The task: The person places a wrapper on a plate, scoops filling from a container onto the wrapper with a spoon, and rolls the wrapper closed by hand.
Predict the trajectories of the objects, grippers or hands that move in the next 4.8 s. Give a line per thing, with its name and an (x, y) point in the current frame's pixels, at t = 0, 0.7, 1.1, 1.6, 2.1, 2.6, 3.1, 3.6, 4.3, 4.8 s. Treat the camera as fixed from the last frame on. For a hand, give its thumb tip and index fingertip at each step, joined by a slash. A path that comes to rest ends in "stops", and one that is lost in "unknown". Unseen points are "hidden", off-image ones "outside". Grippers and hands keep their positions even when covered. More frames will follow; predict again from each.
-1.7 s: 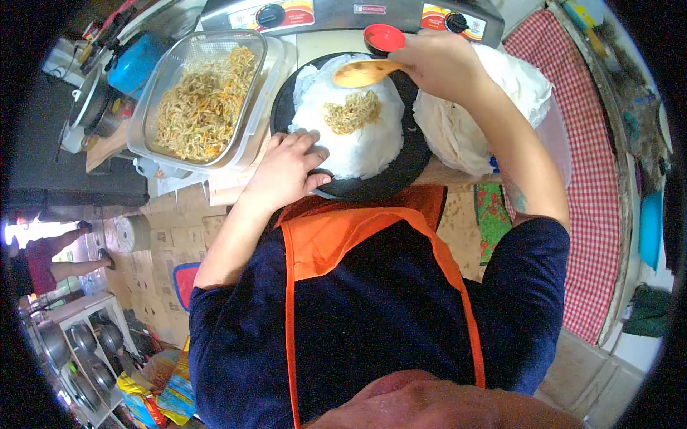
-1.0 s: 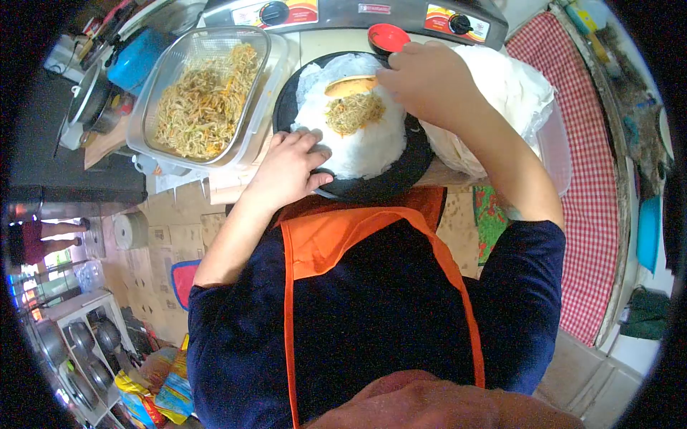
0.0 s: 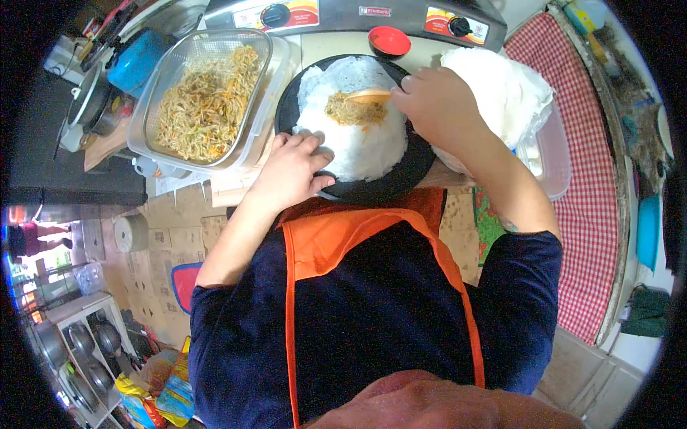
yellow plastic spoon: (375, 95) (388, 92) (350, 93) (232, 65) (240, 86) stops
white spring roll wrapper: (351, 120) (351, 120) (351, 120) (351, 120) (353, 120) (364, 119) (364, 120) (365, 121) (359, 123) (365, 119)
left hand: (328, 180)/(329, 158) (327, 181)/(329, 157) (327, 181)/(331, 155) (329, 178)/(328, 158) (300, 131)/(298, 118) (312, 118)/(305, 114) (320, 114)/(308, 89) (333, 105)/(335, 82) (342, 89)/(355, 67) (318, 104)/(319, 80)
right hand: (415, 101)/(404, 92) (429, 94)/(424, 92) (388, 90)/(384, 89) (261, 66)/(261, 64) (382, 100)/(386, 82) (391, 116)/(398, 110) (386, 110)/(395, 89) (367, 111)/(365, 88) (365, 113)/(355, 97) (383, 117)/(385, 96)

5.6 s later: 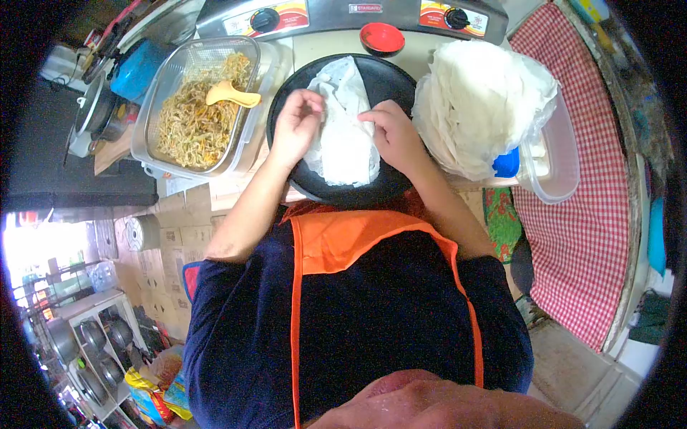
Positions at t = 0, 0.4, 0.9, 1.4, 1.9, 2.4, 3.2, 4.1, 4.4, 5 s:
left hand: (316, 114)/(320, 104) (313, 120)/(307, 96) (310, 113)/(303, 95) (300, 98)/(298, 76) (312, 82)/(310, 77) (318, 65)/(314, 69) (319, 123)/(312, 107) (315, 154)/(337, 137) (323, 144)/(329, 135) (325, 118)/(325, 105)
right hand: (374, 127)/(365, 114) (366, 134)/(350, 123) (357, 134)/(332, 116) (357, 134)/(336, 120) (359, 136)/(336, 123) (356, 143)/(337, 134) (364, 137)/(360, 115) (370, 154)/(359, 146) (365, 141)/(365, 133) (360, 104)/(371, 95)

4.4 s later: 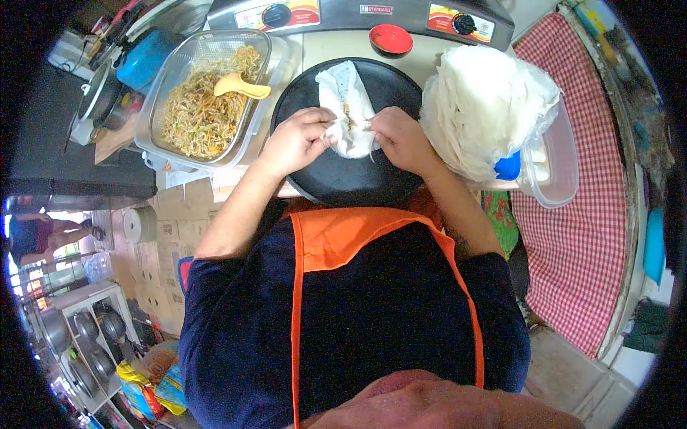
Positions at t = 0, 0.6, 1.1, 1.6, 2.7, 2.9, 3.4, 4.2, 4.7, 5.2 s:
left hand: (331, 140)/(337, 131) (332, 115)/(333, 102) (333, 116)/(360, 98) (350, 113)/(358, 103) (340, 109)/(341, 107) (337, 102)/(345, 95) (335, 105)/(344, 99) (329, 88)/(330, 85) (330, 121)/(328, 105) (333, 126)/(333, 105)
right hand: (372, 138)/(372, 130) (368, 103)/(378, 94) (364, 119)/(366, 108) (387, 137)/(377, 125) (361, 93)/(371, 99) (356, 93)/(365, 96) (370, 121)/(375, 101) (345, 117)/(348, 104) (347, 114)/(348, 105) (345, 111)/(339, 104)

